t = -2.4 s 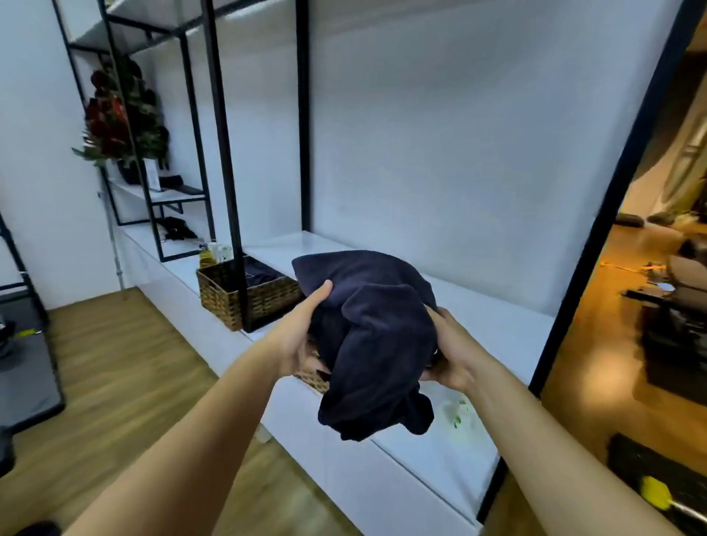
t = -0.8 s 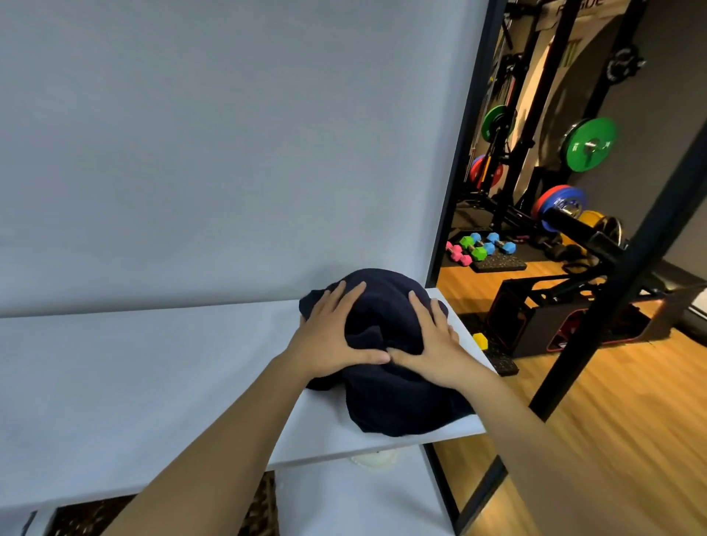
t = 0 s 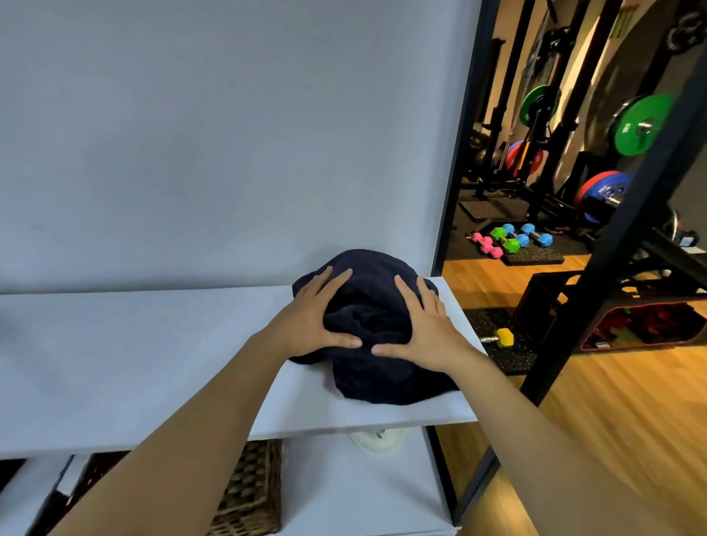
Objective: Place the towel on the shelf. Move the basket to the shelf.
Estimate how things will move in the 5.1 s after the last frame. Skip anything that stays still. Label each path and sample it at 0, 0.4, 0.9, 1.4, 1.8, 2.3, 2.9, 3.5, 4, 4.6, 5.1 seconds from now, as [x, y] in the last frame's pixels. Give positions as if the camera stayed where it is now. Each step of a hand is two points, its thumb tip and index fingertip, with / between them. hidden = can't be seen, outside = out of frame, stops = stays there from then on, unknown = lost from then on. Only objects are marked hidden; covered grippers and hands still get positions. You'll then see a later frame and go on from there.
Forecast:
pile of dark navy towels: [373, 323] [365, 303] stops
brown wicker basket: [215, 486] [215, 486] [215, 486] [186, 485] [195, 492] outside outside outside outside outside outside
left hand: [364, 346]/[354, 270] [296, 367]/[275, 304] outside/[36, 509] [42, 529]/[34, 510] [38, 513]/[61, 522] outside unknown
right hand: [372, 350]/[398, 277] [308, 369]/[332, 295] outside/[178, 497] [221, 495]/[263, 459] [268, 464]/[265, 464] outside outside outside [33, 317]/[52, 298] outside/[9, 269] outside/[24, 268]

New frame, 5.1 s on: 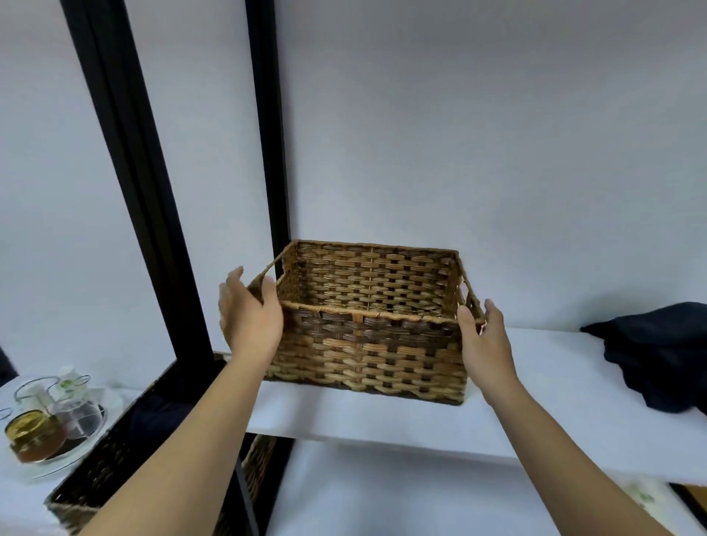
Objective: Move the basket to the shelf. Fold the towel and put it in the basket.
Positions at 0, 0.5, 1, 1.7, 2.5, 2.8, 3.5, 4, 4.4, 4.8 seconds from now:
navy towel with logo: hidden hidden hidden outside outside outside outside [669, 165] [617, 414] [557, 413]
left hand: [264, 277]/[246, 269] [373, 351]/[362, 301] [516, 339]/[508, 295] [702, 313]/[673, 307] outside outside outside [689, 30]/[683, 62] [586, 360]/[574, 382] [541, 404]/[478, 363]
right hand: [461, 307]/[478, 295] [408, 361]/[417, 307] [523, 363]/[529, 324] outside outside outside outside outside [625, 372]/[630, 379] [574, 404]/[592, 395]

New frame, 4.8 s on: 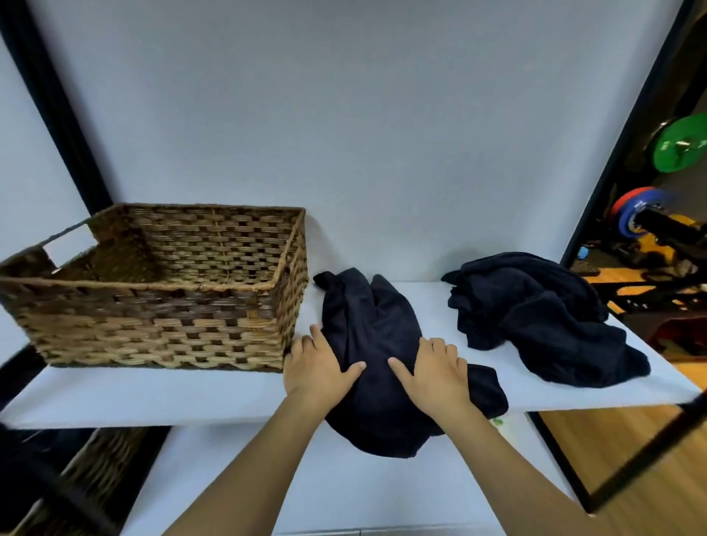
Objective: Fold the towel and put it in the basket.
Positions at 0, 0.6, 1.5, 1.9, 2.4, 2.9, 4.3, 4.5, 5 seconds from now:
navy towel with logo: [381, 365] [400, 366] [323, 502] hidden hidden hidden hidden hidden hidden
left hand: [363, 358]/[312, 324] [329, 289]/[326, 300] outside unknown
right hand: [394, 355]/[419, 343] [428, 295]/[427, 294] [335, 505]/[347, 505] unknown

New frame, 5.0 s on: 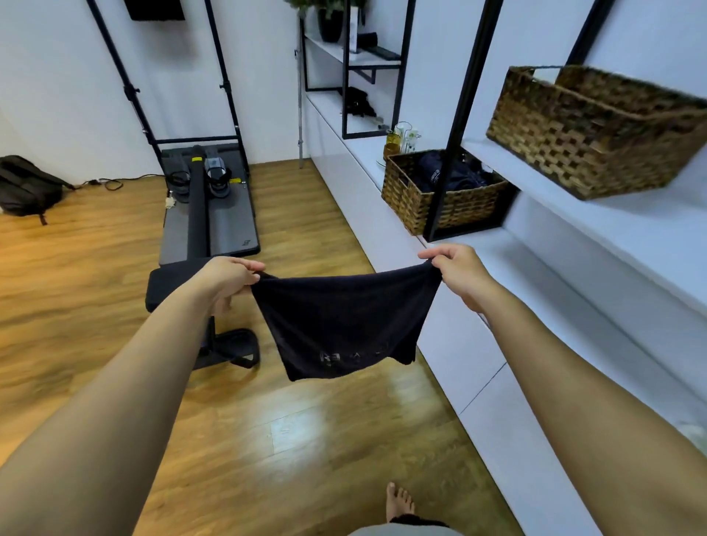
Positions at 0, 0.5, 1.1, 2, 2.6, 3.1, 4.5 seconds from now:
navy towel with logo: [346, 320] [478, 259] outside [688, 221] [676, 206] [684, 193] [689, 127]
left hand: [254, 279]/[266, 273] [403, 179]/[412, 177] outside [689, 290]/outside outside/[686, 234] outside outside
right hand: [441, 261]/[419, 254] [616, 211]/[609, 216] outside outside outside outside outside

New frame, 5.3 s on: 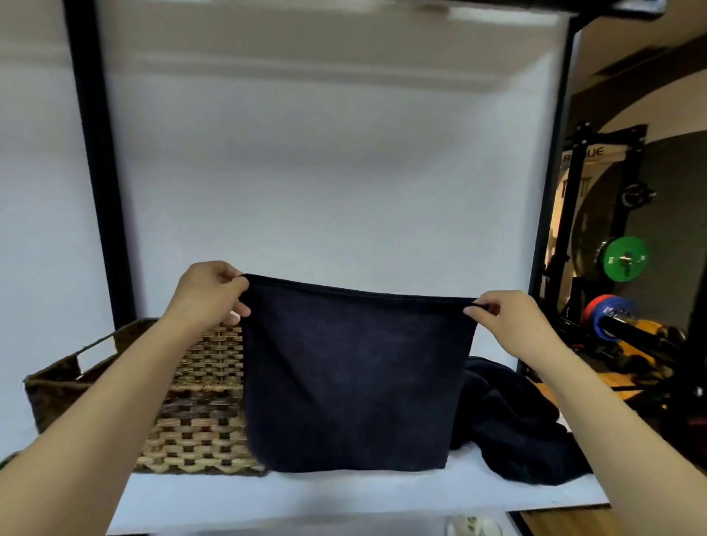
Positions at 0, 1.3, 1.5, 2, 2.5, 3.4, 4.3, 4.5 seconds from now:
navy towel with logo: [351, 378] [435, 402] [428, 420] [428, 452] [410, 455] [378, 423] [377, 346] [369, 323]
left hand: [241, 282]/[243, 282] [316, 303]/[321, 307] [336, 349]/[341, 351] [387, 358]/[386, 365] [393, 386]/[391, 377] [359, 354]/[364, 350] [330, 268]/[340, 267] [326, 254]/[333, 252]
right hand: [467, 307]/[476, 320] [519, 302]/[515, 316] [478, 343]/[478, 350] [422, 352]/[430, 360] [398, 384]/[391, 384] [394, 379]/[401, 368] [407, 280]/[421, 286] [398, 258]/[402, 264]

